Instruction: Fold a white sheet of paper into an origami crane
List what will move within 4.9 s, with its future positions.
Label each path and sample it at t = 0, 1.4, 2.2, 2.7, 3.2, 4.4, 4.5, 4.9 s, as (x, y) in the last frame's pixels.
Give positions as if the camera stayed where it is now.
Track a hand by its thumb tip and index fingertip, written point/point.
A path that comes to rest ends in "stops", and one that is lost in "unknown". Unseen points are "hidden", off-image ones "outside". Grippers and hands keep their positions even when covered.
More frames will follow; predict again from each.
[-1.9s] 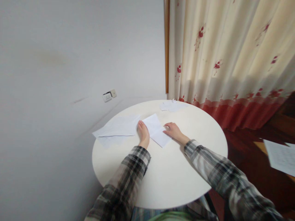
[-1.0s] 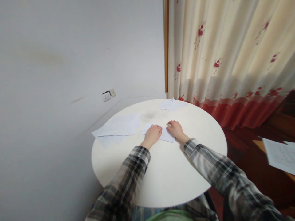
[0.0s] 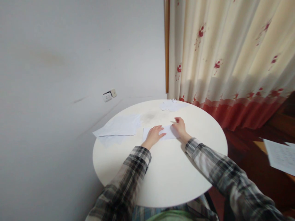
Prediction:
left hand: (165, 134)/(164, 129) (158, 129)/(160, 126) (161, 134)/(160, 127) stops
right hand: (174, 125)/(174, 119) (161, 136)/(159, 133) (163, 135)/(161, 133) (163, 136)/(161, 133) (163, 136)/(160, 136) (163, 137)/(161, 139) stops

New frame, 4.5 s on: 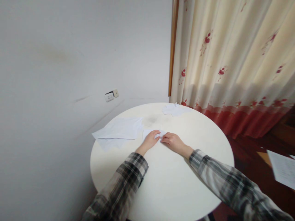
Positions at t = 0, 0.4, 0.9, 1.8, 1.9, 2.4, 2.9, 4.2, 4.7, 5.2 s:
white folded paper: (159, 136) (159, 135) (159, 135) (162, 137) (162, 136) (162, 136) (158, 128) (169, 143) (170, 141) (167, 145)
left hand: (159, 137)/(161, 134) (159, 137)/(161, 133) (161, 137)/(161, 132) (164, 138)/(162, 131) (166, 139)/(162, 131) (170, 142)/(163, 131) (155, 126)/(158, 125) (155, 141)/(155, 136) (160, 145)/(166, 141) (163, 145)/(165, 138)
right hand: (163, 142)/(161, 144) (162, 142)/(162, 143) (165, 142)/(161, 144) (172, 144)/(171, 135) (174, 139)/(172, 136) (174, 133)/(171, 136) (178, 129)/(176, 127) (177, 142)/(175, 132) (174, 139)/(175, 127) (174, 144)/(166, 141)

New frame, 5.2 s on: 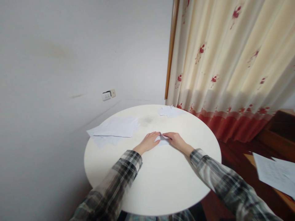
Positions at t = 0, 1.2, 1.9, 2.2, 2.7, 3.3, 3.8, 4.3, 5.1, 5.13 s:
right hand: (170, 139)/(162, 136) (164, 145)/(157, 142) (165, 145)/(160, 144) (166, 145)/(160, 145) (167, 145)/(160, 145) (166, 145)/(157, 143) (164, 142)/(159, 140) (167, 150)/(164, 138) (163, 132)/(165, 130) (163, 132)/(164, 129)

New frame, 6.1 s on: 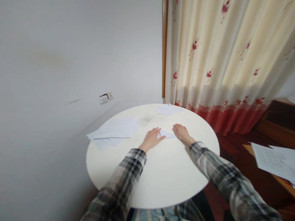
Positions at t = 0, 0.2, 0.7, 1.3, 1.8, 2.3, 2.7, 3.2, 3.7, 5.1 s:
white folded paper: (165, 134) (165, 134) (165, 134) (161, 126) (162, 127) (159, 130) (159, 132) (158, 133) (158, 135) (160, 134)
left hand: (165, 137)/(161, 129) (166, 140)/(163, 128) (163, 137)/(163, 131) (155, 128)/(157, 125) (155, 127)/(157, 123) (154, 128)/(155, 126) (156, 131)/(157, 126) (154, 131)/(156, 126) (152, 132)/(156, 127) (155, 132)/(159, 126)
right hand: (174, 129)/(173, 127) (174, 130)/(172, 128) (174, 128)/(173, 128) (165, 129)/(165, 124) (163, 130)/(162, 125) unknown

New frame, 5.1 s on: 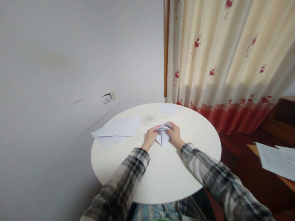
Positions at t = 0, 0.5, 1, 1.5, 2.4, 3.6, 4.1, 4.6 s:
left hand: (157, 132)/(161, 125) (155, 132)/(160, 125) (154, 133)/(159, 125) (155, 131)/(158, 125) (156, 123)/(161, 122) (156, 128)/(157, 126) unknown
right hand: (168, 127)/(165, 124) (166, 127)/(168, 129) (167, 127)/(168, 129) (167, 129)/(162, 125) (167, 128)/(162, 125) (164, 130)/(162, 129) (166, 131)/(161, 130) (165, 129)/(161, 127)

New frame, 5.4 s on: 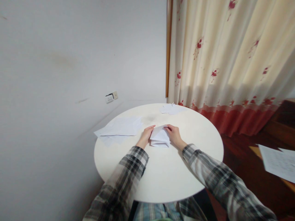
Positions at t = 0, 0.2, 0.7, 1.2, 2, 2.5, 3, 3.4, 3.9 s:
left hand: (155, 128)/(156, 126) (154, 129)/(156, 126) (154, 129)/(155, 126) (156, 128)/(157, 126) (158, 129)/(157, 128) (161, 130)/(160, 129) (158, 128)/(157, 127) (157, 128)/(155, 126) (161, 131)/(160, 129)
right hand: (166, 128)/(163, 127) (166, 128)/(163, 128) (167, 128)/(163, 127) (170, 127)/(165, 126) (165, 131)/(164, 126) (164, 130)/(163, 128) (165, 129)/(165, 127) (166, 129)/(164, 127) (171, 126)/(169, 125)

